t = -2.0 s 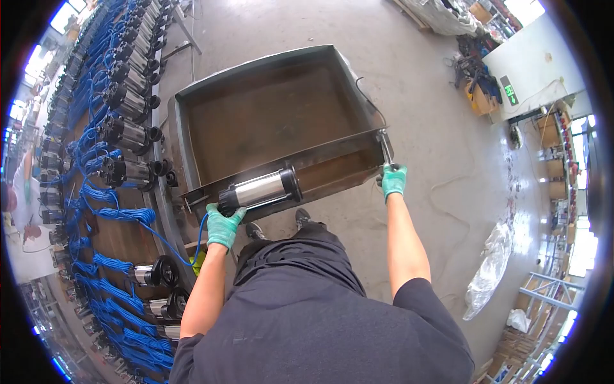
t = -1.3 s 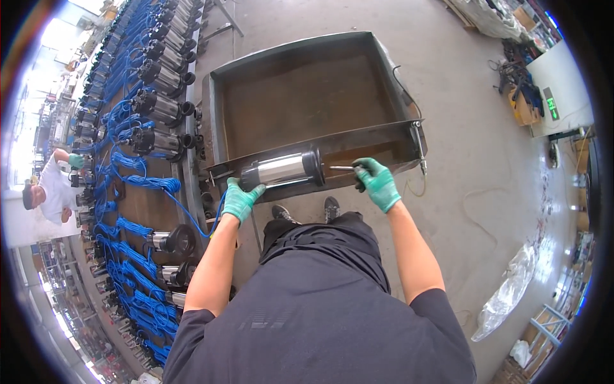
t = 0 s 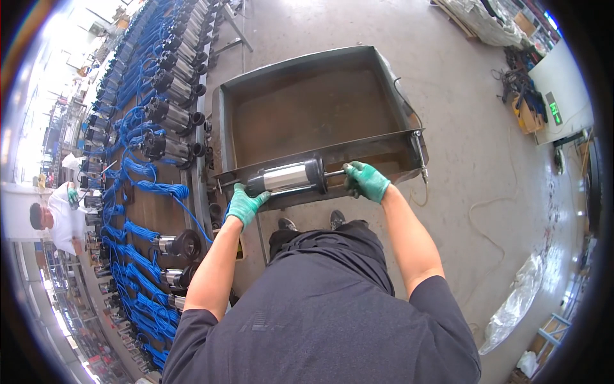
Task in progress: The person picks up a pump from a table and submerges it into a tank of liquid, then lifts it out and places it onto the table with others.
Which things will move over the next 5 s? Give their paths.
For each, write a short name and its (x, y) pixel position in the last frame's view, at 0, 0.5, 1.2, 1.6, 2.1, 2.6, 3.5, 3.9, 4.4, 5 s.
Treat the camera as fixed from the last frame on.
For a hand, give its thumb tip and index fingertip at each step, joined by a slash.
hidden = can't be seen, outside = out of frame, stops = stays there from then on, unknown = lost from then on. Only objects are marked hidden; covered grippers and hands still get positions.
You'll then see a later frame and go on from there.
metal T-handle valve tube: (336, 173) (337, 173) (338, 175) (336, 174) (336, 174) (335, 173) (347, 173) (356, 177) (363, 180) (359, 182)
air inflator gun with hose: (420, 154) (420, 154) (420, 154) (420, 154) (420, 154) (420, 154) (420, 154) (420, 154) (410, 137) (367, 185)
left hand: (268, 195)/(246, 184) (269, 195)/(249, 185) (269, 195)/(249, 186) (267, 194)/(251, 187) (268, 194)/(249, 185) (268, 194)/(248, 183) (274, 194)/(254, 184) (276, 198)/(257, 188) (277, 200)/(257, 191) (273, 204)/(254, 193)
right hand: (346, 166)/(344, 172) (346, 156)/(339, 166) (346, 168)/(346, 172) (347, 167)/(348, 163) (349, 179)/(350, 176) (343, 164)/(341, 165) (351, 179)/(354, 174) (427, 164)/(442, 160) (407, 132)/(411, 132) (368, 167)/(362, 170)

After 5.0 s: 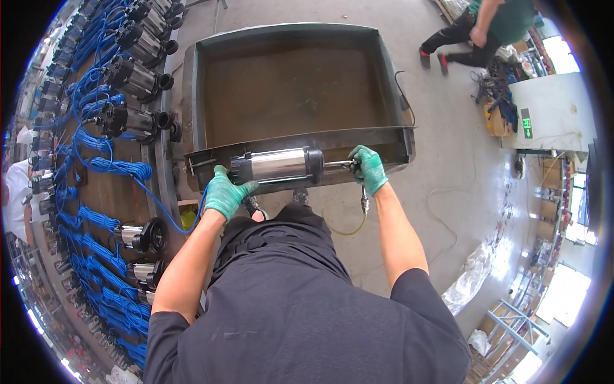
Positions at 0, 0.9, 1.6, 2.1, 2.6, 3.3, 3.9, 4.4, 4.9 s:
metal T-handle valve tube: (338, 164) (335, 163) (355, 159) hidden hidden hidden hidden hidden (351, 160)
metal T-handle valve tube: (201, 164) (201, 164) (201, 164) (212, 163) (197, 170) (220, 173) stops
air inflator gun with hose: (360, 177) (406, 155) (412, 139) (410, 151) stops
left hand: (252, 186)/(229, 173) (254, 183)/(233, 170) (239, 175)/(223, 168) (207, 178)/(205, 167) (190, 172)/(191, 171) (209, 162)/(210, 173) (217, 181)/(220, 165) (208, 164)/(221, 163) (216, 178)/(215, 166)
right hand: (357, 155)/(352, 158) (402, 143)/(403, 137) (413, 123)/(420, 118) (309, 132)/(313, 126) (312, 133)/(314, 129) (314, 132)/(314, 130) (315, 133)/(316, 131) (313, 132)/(316, 131) (305, 134)/(308, 135)

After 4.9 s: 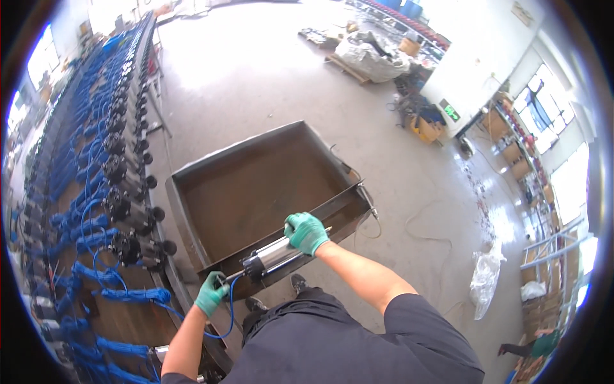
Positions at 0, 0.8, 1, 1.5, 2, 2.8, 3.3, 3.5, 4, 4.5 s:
metal T-handle valve tube: (234, 276) (231, 276) (232, 274) (231, 275) (234, 273) (234, 275) (236, 274) (239, 277) (239, 273) (218, 282)
left hand: (230, 286)/(224, 276) (227, 282)/(220, 266) (218, 271)/(223, 270) (230, 284)/(223, 288) (226, 276)/(228, 288) (220, 268)/(226, 285) (233, 280)/(235, 275) (237, 289)/(235, 274) (233, 284)/(226, 279) (216, 291)/(200, 278)
right hand: (288, 225)/(290, 224) (286, 226)/(288, 224) (287, 225)/(288, 223) (286, 225)/(288, 223) (288, 224)/(290, 223) (290, 224)/(291, 223) (294, 223)/(295, 222) (294, 226)/(295, 225) (292, 221)/(293, 219) (332, 203)/(335, 198)

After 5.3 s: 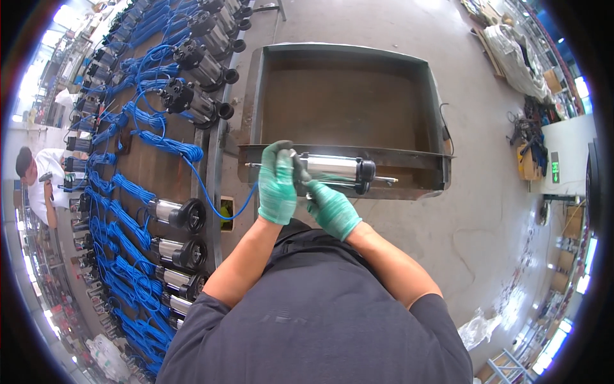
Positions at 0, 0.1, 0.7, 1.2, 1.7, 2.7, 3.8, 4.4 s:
steel and black pump with blue cable: (332, 171) (332, 171) (331, 171) (332, 171) (332, 170) (323, 169) (353, 146) (350, 116)
metal T-handle valve tube: (253, 165) (256, 166) (275, 170) (276, 170) (275, 169) (262, 164) (290, 137) hidden
air inflator gun with hose: (299, 171) (270, 176) (243, 177) (245, 173) (246, 173) (445, 181) hidden hidden
left hand: (288, 152)/(294, 145) (254, 153)/(263, 149) (244, 152)/(251, 163) (250, 153)/(255, 166) (251, 153)/(256, 164) (270, 177)/(269, 170) (211, 172)/(206, 178) (288, 126)/(281, 137)
right hand: (305, 204)/(305, 189) (300, 203)/(299, 186) (353, 153)/(355, 151) (354, 154)/(355, 151) (353, 153)/(356, 150) (445, 198)/(449, 194) (411, 149)/(405, 148) (377, 114)/(379, 110)

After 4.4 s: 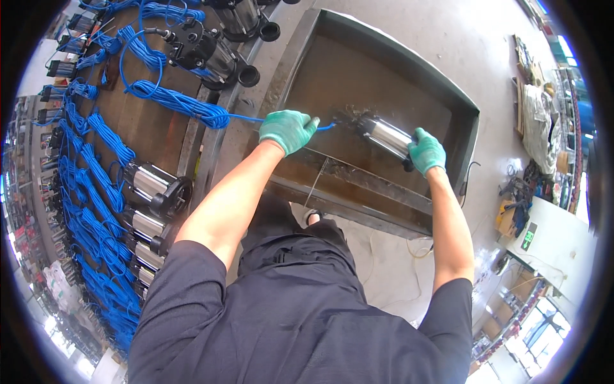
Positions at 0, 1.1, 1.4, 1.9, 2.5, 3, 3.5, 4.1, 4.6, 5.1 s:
steel and black pump with blue cable: (389, 137) (370, 126) (369, 125) (368, 125) (368, 125) (368, 125) (368, 124) (369, 124) (372, 127) (384, 137)
left hand: (317, 120)/(302, 127) (302, 117)/(289, 124) (297, 114)/(282, 121) (296, 115)/(281, 122) (295, 114)/(281, 122) (296, 115)/(281, 122) (295, 114)/(281, 121) (297, 114)/(283, 120) (340, 120)/(343, 110) (389, 129)/(380, 124)
right hand: (413, 142)/(416, 138) (445, 176)/(445, 178) (443, 172)/(440, 180) stops

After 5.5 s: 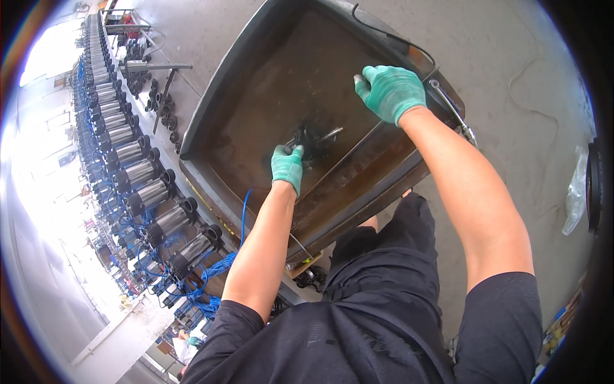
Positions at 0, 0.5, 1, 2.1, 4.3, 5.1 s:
steel and black pump with blue cable: (305, 143) (302, 148) (303, 148) (282, 154) (278, 153) (277, 144)
metal T-handle valve tube: (330, 134) (326, 142) (327, 143) (312, 159) (300, 153) (298, 140)
left hand: (300, 146)/(293, 149) (297, 152)/(290, 157) (295, 152)/(287, 157) (274, 172)/(275, 174) (257, 169)/(262, 168) (250, 145)/(256, 151)

